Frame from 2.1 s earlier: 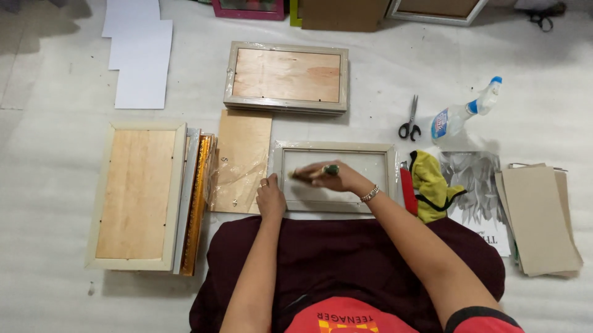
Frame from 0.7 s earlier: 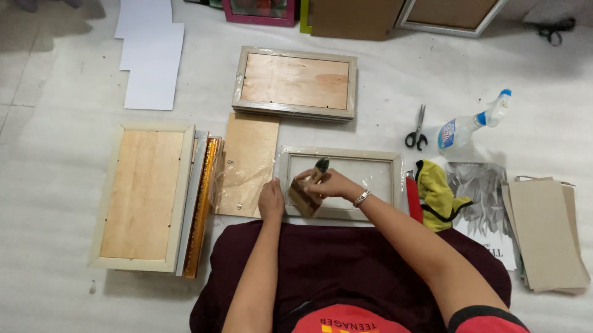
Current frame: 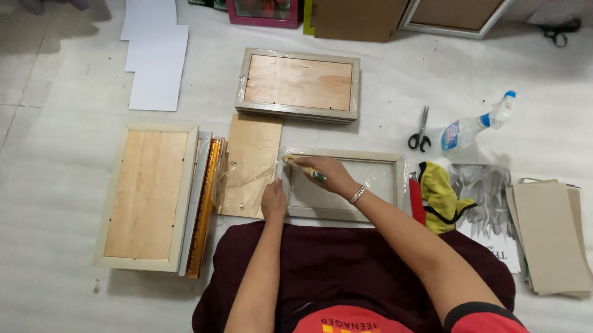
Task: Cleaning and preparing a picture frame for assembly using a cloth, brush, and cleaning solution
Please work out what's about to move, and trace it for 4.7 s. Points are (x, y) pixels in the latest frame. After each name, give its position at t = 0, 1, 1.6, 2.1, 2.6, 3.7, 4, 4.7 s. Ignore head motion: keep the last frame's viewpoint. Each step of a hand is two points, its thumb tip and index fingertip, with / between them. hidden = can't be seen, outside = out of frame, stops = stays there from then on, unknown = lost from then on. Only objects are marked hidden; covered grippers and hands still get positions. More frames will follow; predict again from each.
wide paintbrush with green-tipped wooden handle: (303, 168) (400, 173) (309, 171) (361, 170) (404, 196) (397, 197) (373, 194) (309, 187)
right hand: (309, 172)/(296, 158) (403, 170)/(397, 166) (317, 178)/(300, 163) (371, 179)/(357, 165) (400, 195)/(408, 194) (394, 204)/(397, 197) (371, 201)/(367, 190) (304, 191)/(303, 183)

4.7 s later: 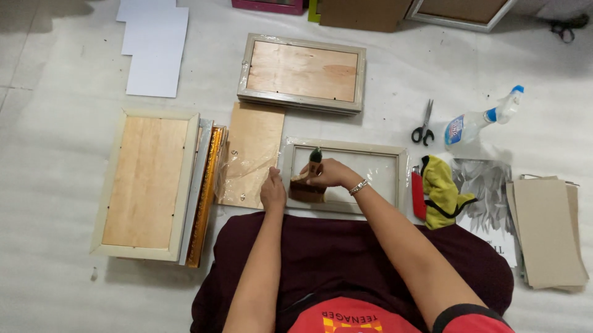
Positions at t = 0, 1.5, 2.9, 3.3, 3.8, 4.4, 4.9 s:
wide paintbrush with green-tipped wooden handle: (310, 179) (327, 149) (390, 170) (374, 171) (341, 179) (363, 180) (330, 184)
left hand: (272, 169)/(282, 173) (273, 170)/(281, 175) (285, 187)/(282, 174) (282, 185)/(281, 173) (281, 182)/(282, 173) (283, 179)/(283, 174) (285, 172)/(282, 176)
right hand: (306, 184)/(305, 175) (324, 152)/(327, 140) (385, 174)/(395, 167) (368, 174)/(374, 160) (342, 183)/(345, 167) (361, 186)/(364, 169) (330, 190)/(333, 174)

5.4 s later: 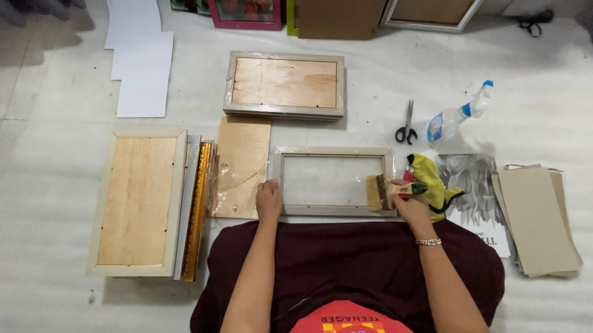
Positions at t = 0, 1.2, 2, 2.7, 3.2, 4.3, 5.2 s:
wide paintbrush with green-tipped wooden handle: (390, 191) (300, 187) (365, 195) (383, 161) (364, 190) (326, 191) (311, 184)
left hand: (277, 181)/(274, 184) (264, 178)/(268, 180) (269, 180)/(270, 183) stops
right hand: (389, 195)/(389, 181) (300, 195)/(296, 180) (373, 203)/(361, 191) (385, 168)/(380, 158) (365, 192)/(358, 181) (331, 191)/(324, 186) (312, 184)/(309, 175)

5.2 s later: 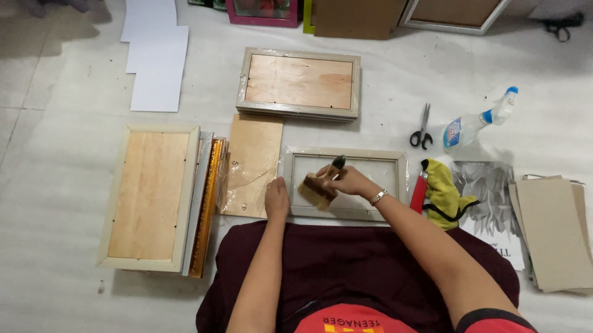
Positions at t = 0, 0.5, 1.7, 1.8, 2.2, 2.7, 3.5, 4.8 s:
wide paintbrush with green-tipped wooden handle: (322, 183) (312, 193) (320, 146) (311, 156) (339, 160) (394, 163) (306, 176) (351, 186)
right hand: (324, 184)/(320, 174) (313, 191)/(310, 183) (314, 150)/(322, 146) (310, 158)/(315, 152) (339, 163)/(341, 152) (389, 162)/(401, 163) (304, 180)/(313, 174) (351, 191)/(355, 177)

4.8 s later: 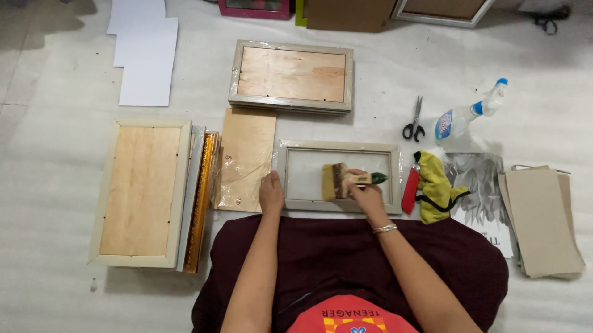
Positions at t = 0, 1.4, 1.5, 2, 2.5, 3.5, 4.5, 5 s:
wide paintbrush with green-tipped wooden handle: (347, 180) (392, 187) (406, 184) (388, 184) (365, 191) (364, 145) (312, 194) (320, 164)
right hand: (347, 185)/(350, 171) (388, 193)/(394, 184) (401, 188)/(407, 181) (385, 184)/(390, 176) (371, 191)/(364, 178) (365, 158)/(358, 147) (317, 196)/(311, 185) (323, 169)/(320, 160)

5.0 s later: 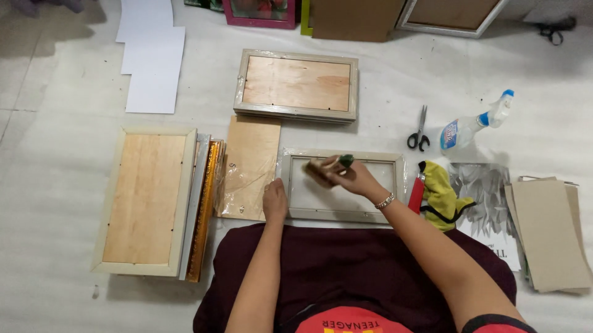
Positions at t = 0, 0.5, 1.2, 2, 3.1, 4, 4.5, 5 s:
wide paintbrush with green-tipped wooden handle: (325, 169) (327, 162) (305, 194) (309, 192) (310, 192) (321, 167) (349, 193) (359, 185)
right hand: (328, 175)/(325, 165) (325, 168)/(324, 163) (307, 193)/(302, 184) (312, 189)/(307, 183) (309, 184)/(308, 178) (323, 167)/(322, 163) (351, 191)/(344, 181) (363, 184)/(358, 172)

